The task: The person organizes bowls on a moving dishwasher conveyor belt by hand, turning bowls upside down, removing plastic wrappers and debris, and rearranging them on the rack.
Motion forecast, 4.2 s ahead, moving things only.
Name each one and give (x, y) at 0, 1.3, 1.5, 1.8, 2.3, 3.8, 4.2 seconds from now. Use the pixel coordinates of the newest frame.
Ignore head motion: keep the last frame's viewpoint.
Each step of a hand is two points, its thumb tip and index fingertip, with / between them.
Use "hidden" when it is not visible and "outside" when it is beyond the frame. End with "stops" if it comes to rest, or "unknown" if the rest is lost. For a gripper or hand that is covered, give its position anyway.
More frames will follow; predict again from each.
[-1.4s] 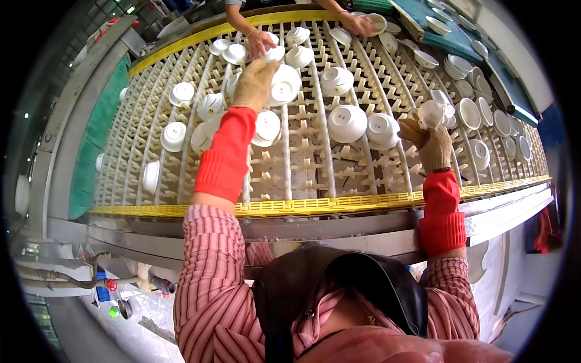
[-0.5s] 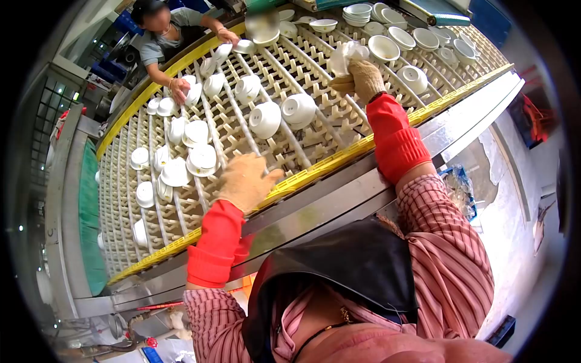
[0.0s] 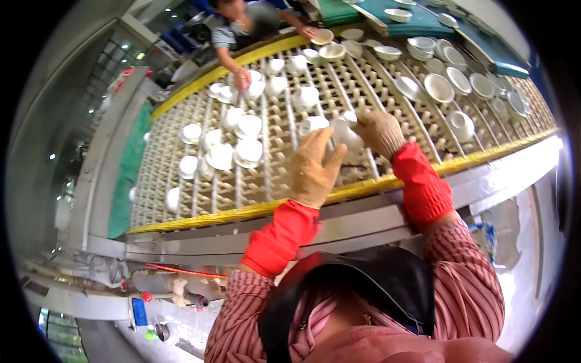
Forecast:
clear plastic wrapper: (346, 133) (363, 152) (365, 153) (375, 144) (402, 112) hidden hidden
white bowl: (438, 87) (438, 87) (438, 87) (438, 87) (438, 87) (437, 88) (438, 111)
left hand: (347, 147)/(330, 130) (267, 155)/(268, 157) (280, 158)/(272, 160) (296, 147)/(282, 149) (308, 148)/(293, 152) (437, 103)/(429, 99) (439, 109)/(434, 112)
right hand: (351, 125)/(359, 129) (366, 144)/(366, 143) (370, 144)/(368, 143) (377, 136)/(376, 134) (408, 101)/(404, 102) (455, 95)/(453, 75) (454, 90)/(456, 90)

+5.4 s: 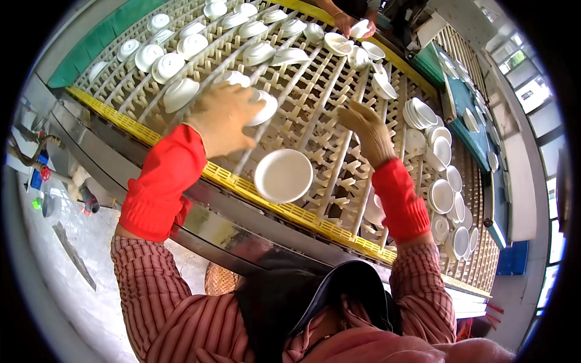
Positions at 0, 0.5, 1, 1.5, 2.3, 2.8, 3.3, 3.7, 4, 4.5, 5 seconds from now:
white bowl: (283, 175) (303, 189) (310, 185) (298, 117) (305, 118) stops
white bowl: (441, 196) (441, 196) (445, 196) (413, 203) (321, 89) stops
white bowl: (439, 152) (439, 152) (439, 152) (439, 152) (444, 152) (411, 145) (360, 103) stops
white bowl: hidden hidden hidden hidden hidden (435, 122) (425, 113) (421, 139) (404, 145) (398, 154) (398, 154)
white bowl: hidden hidden hidden hidden (444, 138) (444, 138) (444, 138) (444, 138) (444, 138) (440, 134) (409, 197)
left hand: (249, 136)/(260, 103) (303, 224)/(311, 178) (308, 216)/(298, 185) (282, 108)/(277, 110) (304, 126)/(295, 104) (318, 138)/(314, 118) (338, 153)/(335, 133) (338, 157)/(336, 136) (343, 158)/(340, 136) (353, 164)/(354, 144) (360, 162)/(357, 144)
right hand: (347, 112)/(350, 104) (414, 193)/(426, 181) (433, 191)/(436, 197) (421, 189)/(419, 185) (422, 152)/(431, 143) (422, 139)/(420, 128) (417, 120)/(428, 107) (420, 138)/(422, 133) (428, 136)/(418, 132) (426, 140)/(435, 137) (415, 205)/(416, 184)

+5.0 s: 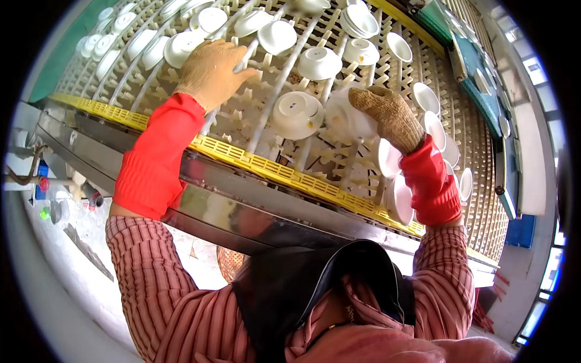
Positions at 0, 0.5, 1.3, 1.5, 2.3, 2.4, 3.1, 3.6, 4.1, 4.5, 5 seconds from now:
white bowl: (350, 113) (269, 69) (270, 61) stops
white bowl: hidden (344, 143) (245, 47) (223, 38) stops
white bowl: (389, 156) (389, 156) (396, 155) (377, 167) (199, 77) (187, 74) (192, 75) stops
white bowl: (434, 132) (434, 132) (434, 132) (434, 132) (432, 120) (434, 120) (353, 82) stops
white bowl: (426, 98) (426, 98) (426, 98) (426, 98) (426, 98) (426, 98) (426, 98) (426, 98) (417, 118) (389, 96) (389, 96)
white bowl: hidden hidden hidden hidden hidden hidden hidden hidden (447, 106) (428, 94) (429, 101)
left hand: (248, 69)/(241, 52) (258, 95)/(254, 62) (245, 12)/(241, 8) (211, 56)/(208, 47) (231, 57)/(215, 56) (253, 62)/(237, 54) (279, 73)/(259, 42) (280, 73)/(259, 40) (286, 71)/(261, 46) (287, 71)/(260, 45) (286, 72)/(254, 44)
right hand: (348, 115)/(351, 91) (355, 115)/(361, 85) (391, 164)/(394, 169) (389, 150)/(386, 140) (412, 119)/(427, 116) (414, 121)/(423, 124) (406, 91)/(418, 87) (414, 119)/(428, 113) (445, 109)/(434, 112) (427, 92)/(434, 88) (433, 94)/(434, 90)

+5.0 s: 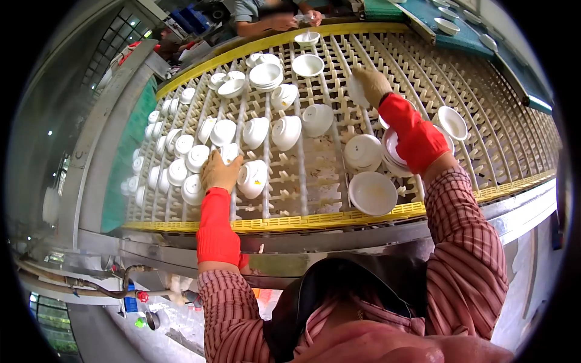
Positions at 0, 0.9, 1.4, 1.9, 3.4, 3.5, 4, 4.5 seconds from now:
white bowl: (359, 89) (345, 94) stops
white bowl: (372, 193) (379, 188) (280, 181) stops
white bowl: (396, 148) (400, 146) (398, 141) (353, 121) (353, 121) (353, 121) (353, 121) (348, 98)
white bowl: hidden hidden hidden (410, 162) (405, 177) (397, 170) (385, 168) (385, 168)
white bowl: (439, 151) (439, 151) (439, 151) (439, 151) (431, 149) (429, 142) (426, 147) (426, 147)
white bowl: (451, 123) (451, 123) (451, 123) (451, 123) (451, 123) (451, 123) (443, 117) (439, 106)
left hand: (239, 159)/(215, 152) (363, 204)/(366, 195) (272, 156)/(263, 156) (378, 167)/(372, 149) (407, 172)/(403, 170) (396, 154)/(392, 157) (364, 124)/(346, 108) (350, 109)/(339, 90)
right hand: (356, 80)/(356, 76) (402, 137)/(401, 125) (397, 124)/(392, 105) (385, 120)/(384, 96) (443, 178)/(432, 148) (438, 161)/(433, 145) (438, 128)/(438, 104) (439, 96)/(436, 89)

